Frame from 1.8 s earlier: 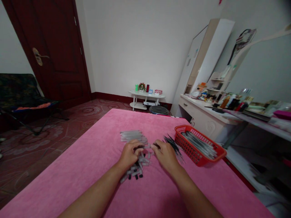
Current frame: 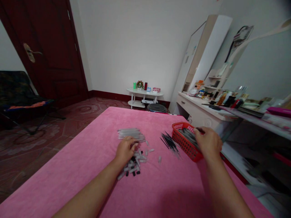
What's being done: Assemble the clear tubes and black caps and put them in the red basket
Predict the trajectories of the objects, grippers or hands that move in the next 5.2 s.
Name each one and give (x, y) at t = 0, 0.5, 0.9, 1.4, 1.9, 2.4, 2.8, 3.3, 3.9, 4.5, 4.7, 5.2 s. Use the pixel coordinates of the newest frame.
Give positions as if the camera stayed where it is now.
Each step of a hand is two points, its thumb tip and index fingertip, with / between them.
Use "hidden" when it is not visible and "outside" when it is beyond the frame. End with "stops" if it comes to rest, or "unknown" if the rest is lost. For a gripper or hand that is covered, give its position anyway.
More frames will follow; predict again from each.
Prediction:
clear pen tube: (137, 142) (138, 144) (138, 144) (138, 142) (140, 147) (128, 135) (129, 135) (131, 137) (138, 140) (140, 142) stops
thin black ink refill: hidden hidden (164, 145) (156, 143) (153, 146) hidden hidden hidden hidden hidden hidden hidden
left hand: (137, 144)/(140, 143) (133, 147)/(137, 143) (133, 145)/(139, 144) (133, 145)/(139, 143) (137, 147)/(141, 146) (128, 137)/(130, 134) (130, 137)/(131, 134) (132, 138)/(134, 136) (136, 143)/(139, 140) (139, 144)/(141, 143) stops
right hand: (196, 129)/(196, 130) (170, 141)/(169, 141) (169, 147)/(168, 146) (164, 145)/(162, 145) (164, 145)/(160, 146) (156, 138)/(153, 135) (144, 153)/(140, 147) (147, 152)/(142, 149) (154, 143)/(152, 141) stops

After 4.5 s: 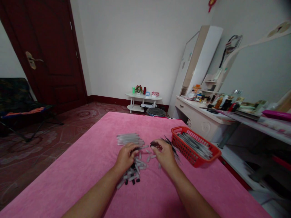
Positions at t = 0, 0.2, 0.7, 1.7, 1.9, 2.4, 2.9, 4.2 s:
right hand: (153, 147)/(151, 146) (153, 148)/(150, 147) (154, 148)/(151, 147) (153, 149)/(150, 147) (153, 149)/(150, 148) (152, 149)/(149, 150) (151, 148)/(153, 156) (151, 149)/(151, 151)

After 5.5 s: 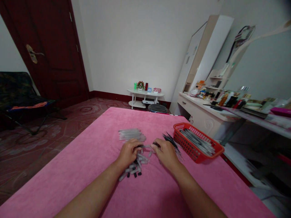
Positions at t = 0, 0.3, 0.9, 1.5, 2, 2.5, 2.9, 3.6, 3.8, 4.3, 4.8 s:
clear pen tube: (143, 145) (144, 146) (143, 146) (142, 143) (140, 141) (133, 135) (134, 137) (131, 136) (135, 139) (136, 139) (139, 141)
small black end plug: hidden hidden hidden (150, 141) (148, 137) (136, 127) (137, 129) (122, 131) hidden hidden hidden
clear pen cap: hidden hidden hidden hidden hidden hidden (144, 163) (150, 143) stops
left hand: (140, 148)/(144, 146) (141, 147)/(144, 146) (140, 148)/(144, 146) (138, 145)/(143, 143) (138, 144)/(141, 141) (136, 140)/(134, 130) (138, 140)/(136, 136) (135, 137)/(133, 135) (135, 136)/(132, 136) (136, 137)/(135, 137) (140, 138)/(139, 138)
right hand: (153, 145)/(153, 148) (152, 143)/(155, 150) (153, 145)/(154, 149) (152, 144)/(152, 152) (145, 167)/(146, 162) (144, 168)/(144, 163) (148, 164)/(143, 164) (151, 144)/(154, 143) stops

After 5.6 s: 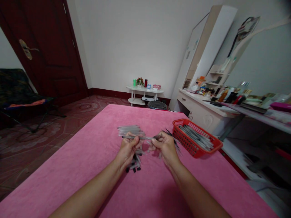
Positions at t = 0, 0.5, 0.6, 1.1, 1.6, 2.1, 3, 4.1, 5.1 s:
clear pen tube: (137, 137) (135, 137) (136, 137) (137, 138) (139, 139) (192, 129) hidden hidden hidden
small black end plug: (123, 136) (122, 134) (122, 135) (123, 136) (130, 134) hidden hidden hidden hidden
clear pen tube: hidden hidden hidden hidden hidden (130, 135) (136, 141) (136, 138) (133, 133)
thin black ink refill: hidden hidden hidden hidden hidden hidden (165, 139) (156, 139) (141, 131)
left hand: (140, 137)/(134, 138) (139, 137)/(133, 137) (139, 137)/(133, 136) (141, 138)/(134, 137) (147, 141)/(144, 140) (131, 136)/(133, 134) (133, 141)/(136, 140) (134, 140)/(136, 138) (130, 136)/(132, 134)
right hand: (151, 139)/(156, 141) (150, 140)/(154, 142) (150, 141)/(155, 142) (151, 141)/(155, 143) (149, 145)/(149, 145) (198, 128)/(198, 126) (169, 145)/(171, 144) (168, 141)/(164, 140) (157, 134)/(157, 129)

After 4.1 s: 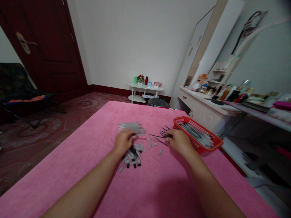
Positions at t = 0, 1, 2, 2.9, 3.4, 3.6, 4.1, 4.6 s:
clear pen tube: (137, 135) (133, 130) (138, 135) (141, 137) stops
thin black ink refill: (156, 136) (142, 127) hidden hidden hidden hidden hidden hidden
left hand: (134, 137)/(136, 135) (131, 132)/(133, 131) (135, 135)/(138, 134) (138, 138)/(141, 137) stops
right hand: (168, 138)/(165, 137) (158, 131)/(158, 126) (152, 138)/(149, 138) (153, 139)/(151, 138) (153, 139)/(150, 139) (153, 139)/(150, 139) (152, 136)/(154, 146) (151, 140)/(151, 140)

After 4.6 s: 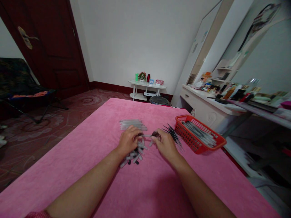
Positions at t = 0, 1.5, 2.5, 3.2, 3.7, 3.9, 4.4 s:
clear pen tube: (144, 136) (144, 137) (134, 128) (140, 132) (141, 133) (143, 132) (194, 124)
clear pen cap: hidden (160, 150) (152, 133) (151, 134) (151, 136) (150, 138) hidden
left hand: (140, 136)/(144, 136) (140, 137)/(144, 136) (137, 127)/(135, 126) (142, 130)/(137, 130) (146, 132)/(142, 133) (151, 135)/(147, 135) (135, 136)/(137, 133)
right hand: (152, 137)/(153, 138) (161, 148)/(164, 146) (154, 135)/(156, 133) (155, 136)/(153, 138) (154, 138)/(153, 139) (153, 138)/(152, 139) (199, 125)/(202, 125)

